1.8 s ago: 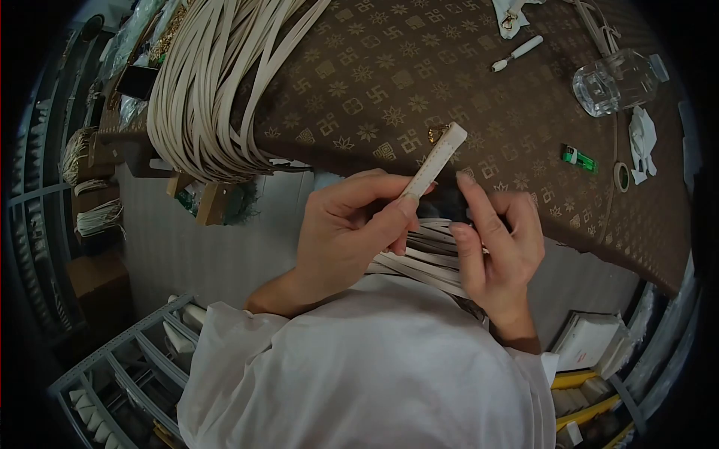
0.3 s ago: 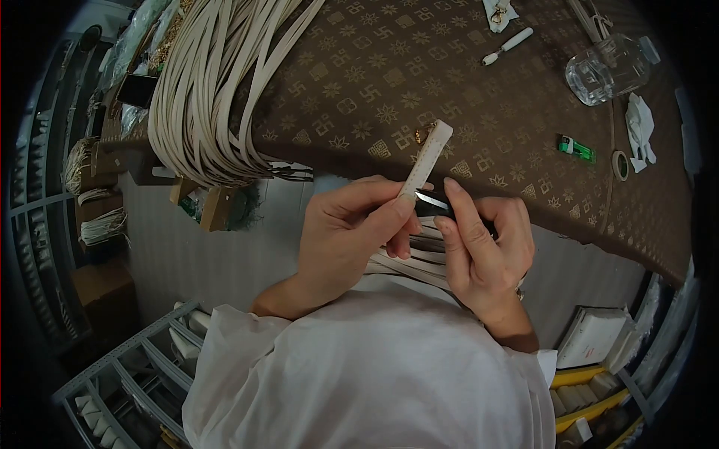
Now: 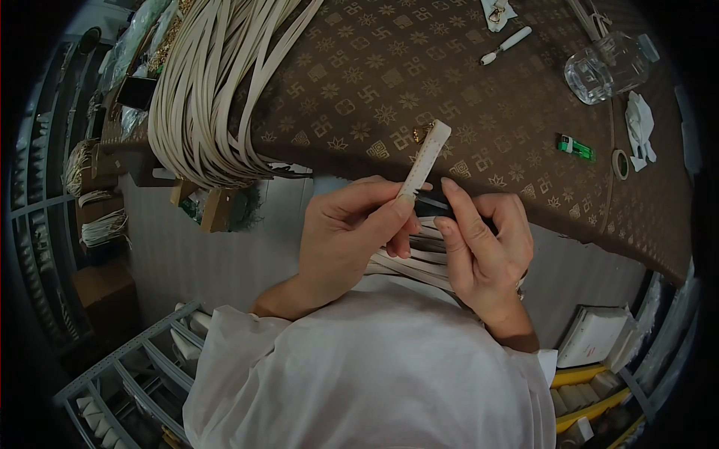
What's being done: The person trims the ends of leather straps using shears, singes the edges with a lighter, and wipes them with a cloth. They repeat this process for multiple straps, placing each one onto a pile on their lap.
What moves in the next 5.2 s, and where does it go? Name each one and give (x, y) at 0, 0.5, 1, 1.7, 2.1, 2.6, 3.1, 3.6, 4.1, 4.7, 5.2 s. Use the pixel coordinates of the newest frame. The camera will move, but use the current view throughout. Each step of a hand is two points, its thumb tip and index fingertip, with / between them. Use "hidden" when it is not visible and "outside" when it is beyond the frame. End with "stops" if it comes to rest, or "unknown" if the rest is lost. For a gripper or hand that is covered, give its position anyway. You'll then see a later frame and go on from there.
beige leather strap with gold clasp: (421, 168) (417, 168) (416, 169) (420, 172) (442, 197) (449, 207) (456, 186) (447, 218) (437, 196) (429, 186) (432, 189)
black thread shears: (442, 208) (444, 209) (450, 212) (505, 198) (511, 193) (509, 185) (492, 204) (505, 202) (507, 193) (446, 224) (456, 222)
left hand: (400, 204)/(418, 194) (397, 207)/(414, 197) (400, 210)/(420, 191) (401, 210)/(424, 192) (425, 219)/(434, 200) (429, 217)/(449, 220) (430, 215)/(446, 228) (425, 237)/(455, 222) (417, 220)/(439, 215) (408, 218)/(440, 209) (408, 224)/(441, 217)
right hand: (439, 221)/(449, 182) (437, 223)/(447, 185) (438, 225)/(451, 187) (469, 209)/(478, 177) (459, 183)/(449, 193) (468, 177)/(455, 175) (453, 190)/(441, 190) (482, 184)/(465, 196) (502, 203)/(498, 175) (449, 239)/(462, 202) (450, 240)/(463, 204)

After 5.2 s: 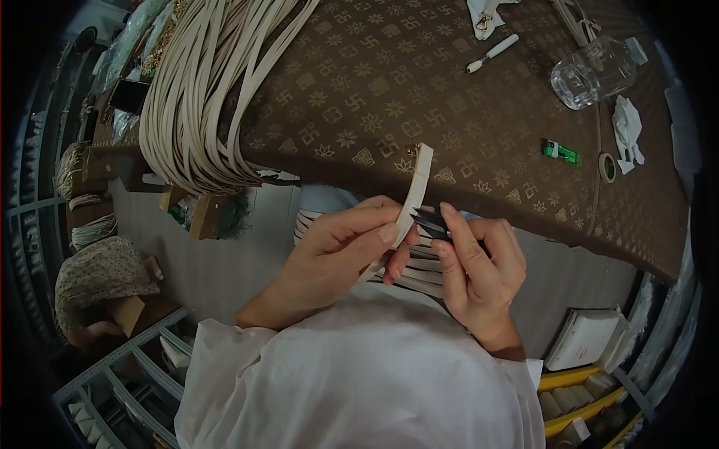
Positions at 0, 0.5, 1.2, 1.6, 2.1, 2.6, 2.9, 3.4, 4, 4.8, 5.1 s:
beige leather strap with gold clasp: (416, 194) (416, 198) (420, 201) (420, 198) (422, 201) (423, 199) (423, 201) (416, 193) (405, 174) (391, 170) (389, 170)
black thread shears: (438, 226) (431, 231) (434, 225) (431, 234) (430, 235) (436, 237) (432, 235) (511, 171) (506, 106) stops
green lighter: (561, 153) (561, 153) (561, 153) (561, 153) (561, 153) (561, 153) (561, 153) (561, 153) (564, 157) (436, 217) (448, 207)
left hand: (393, 229)/(425, 222) (391, 233)/(424, 221) (394, 233)/(424, 230) (396, 234)/(428, 221) (399, 236)/(430, 226) (400, 235)/(431, 222) (399, 235)/(430, 222) (397, 231)/(426, 210) (395, 222)/(415, 195) (383, 212)/(397, 178) (381, 213)/(396, 179)
right hand: (435, 244)/(446, 209) (433, 249)/(444, 213) (436, 246)/(449, 208) (433, 255)/(445, 217) (431, 250)/(446, 216) (441, 252)/(453, 216) (435, 253)/(448, 217) (502, 183)/(516, 156) (575, 173)/(580, 156) (457, 215)/(433, 203) (441, 221)/(433, 219)

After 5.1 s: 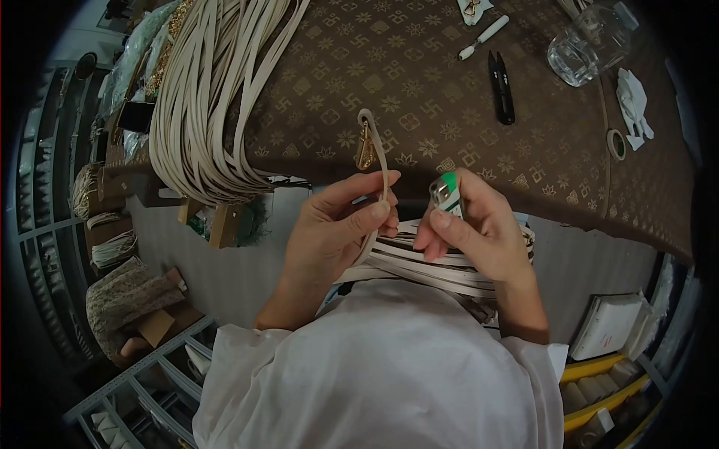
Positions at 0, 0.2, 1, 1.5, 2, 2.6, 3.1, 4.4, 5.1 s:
beige leather strap with gold clasp: (383, 165) (383, 165) (382, 163) (406, 178) (425, 191) (428, 201) (437, 208) (385, 168) (391, 174)
black thread shears: (501, 89) (501, 89) (501, 89) (501, 89) (501, 89) (501, 89) (501, 89) (480, 155) (421, 200)
green lighter: (447, 198) (441, 199) (410, 194) (440, 180) (471, 174) (490, 186) (503, 198) (565, 109) (565, 109)
left hand: (378, 208)/(391, 174) (376, 208)/(388, 175) (378, 203)/(385, 172) (386, 216)/(409, 198) (398, 217)/(422, 204) (415, 230)/(419, 209) (418, 239)/(426, 218) (370, 208)/(391, 192) (377, 211)/(394, 187)
right hand: (438, 212)/(432, 211) (429, 204)/(420, 203) (413, 164)/(411, 199) (407, 195)/(408, 178) (431, 176)/(428, 160) (455, 175)/(449, 172) (469, 187)/(461, 191) (476, 163)/(476, 135) (429, 221)/(428, 179)

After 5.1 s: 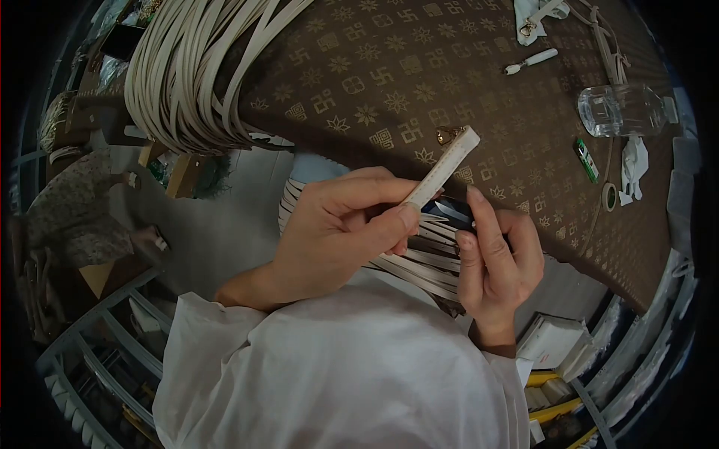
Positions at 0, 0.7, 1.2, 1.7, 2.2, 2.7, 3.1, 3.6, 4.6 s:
beige leather strap with gold clasp: (435, 178) (436, 183) (434, 179) (433, 177) (437, 177) (459, 204) (452, 204) (462, 217) (459, 210)
black thread shears: (458, 214) (457, 217) (447, 222) (464, 217) (482, 211) (515, 201) (511, 202) (522, 204) (503, 203)
left hand: (410, 215)/(432, 192) (403, 220)/(430, 202) (410, 217)/(431, 202) (407, 216)/(432, 202) (409, 214)/(431, 203) (427, 232)/(442, 232) (437, 219)/(448, 201) (433, 238)/(454, 232) (431, 233)/(448, 234)
right hand: (452, 233)/(471, 194) (452, 234)/(468, 194) (443, 239)/(457, 200) unknown

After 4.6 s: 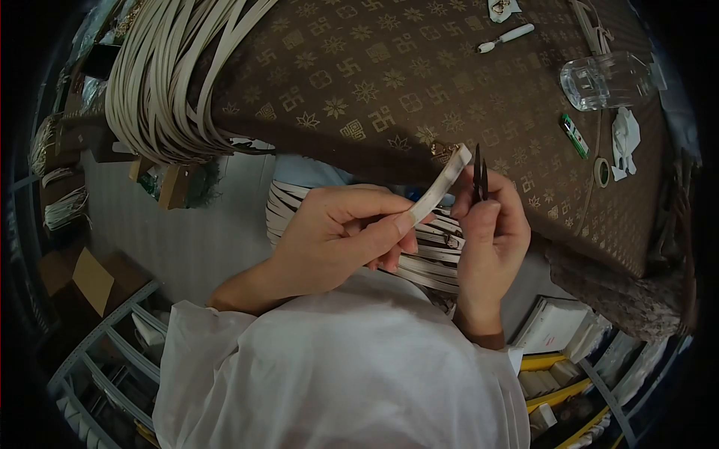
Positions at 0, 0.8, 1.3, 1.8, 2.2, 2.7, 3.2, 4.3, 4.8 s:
beige leather strap with gold clasp: (433, 195) (430, 186) (428, 188) (429, 189) (476, 249) (378, 258) hidden hidden hidden
beige leather strap with gold clasp: hidden hidden hidden hidden hidden hidden (189, 40) (405, 98) (413, 57)
black thread shears: (480, 184) (435, 223) (434, 225) (439, 222) (575, 253) (505, 300) (548, 144) hidden (537, 131)
left hand: (404, 222)/(424, 221) (396, 217)/(423, 213) (398, 225)/(414, 227) (400, 223)/(418, 229) (411, 261)/(419, 252) (298, 261)/(298, 250) (210, 107)/(206, 102) (271, 222)/(284, 239) (321, 212)/(345, 218)
right hand: (473, 198)/(466, 179) (427, 240)/(449, 203) (427, 239)/(447, 203) (429, 239)/(450, 204) (552, 238)/(540, 235) (526, 291)/(523, 301) (551, 151)/(569, 132) (553, 11)/(534, 5) (399, 76)/(381, 113)

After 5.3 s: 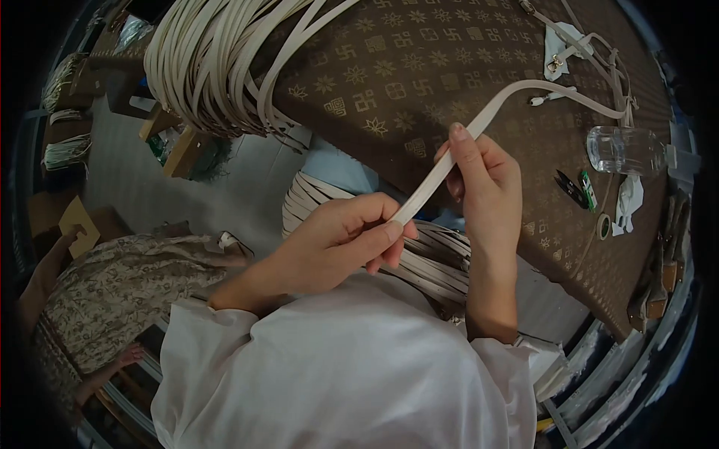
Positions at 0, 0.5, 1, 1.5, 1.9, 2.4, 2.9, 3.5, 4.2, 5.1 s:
beige leather strap with gold clasp: (489, 112) (489, 120) (514, 155) (516, 155) (518, 161) (515, 164) (512, 161) (520, 165) (562, 93) (562, 196)
black thread shears: (573, 189) (579, 190) (569, 248) (507, 266) (508, 266) (511, 263) (511, 262) (544, 242) (577, 185) (467, 260)
left hand: (397, 228)/(408, 241) (388, 182)/(398, 205) (434, 244)/(441, 250) (449, 243)/(470, 229) (453, 256)/(474, 238) (454, 252)/(475, 236) (452, 250)/(473, 233) (447, 256)/(465, 243) (407, 231)/(420, 232) (385, 228)/(386, 237)
right hand: (462, 126)/(442, 160) (573, 198)/(578, 188) (562, 245)/(558, 237) (469, 270)/(500, 242) (470, 271)/(499, 245) (472, 271)/(500, 244) (472, 270)/(498, 244) (485, 223)/(474, 224) (495, 166)/(489, 177) (427, 223)/(431, 201)

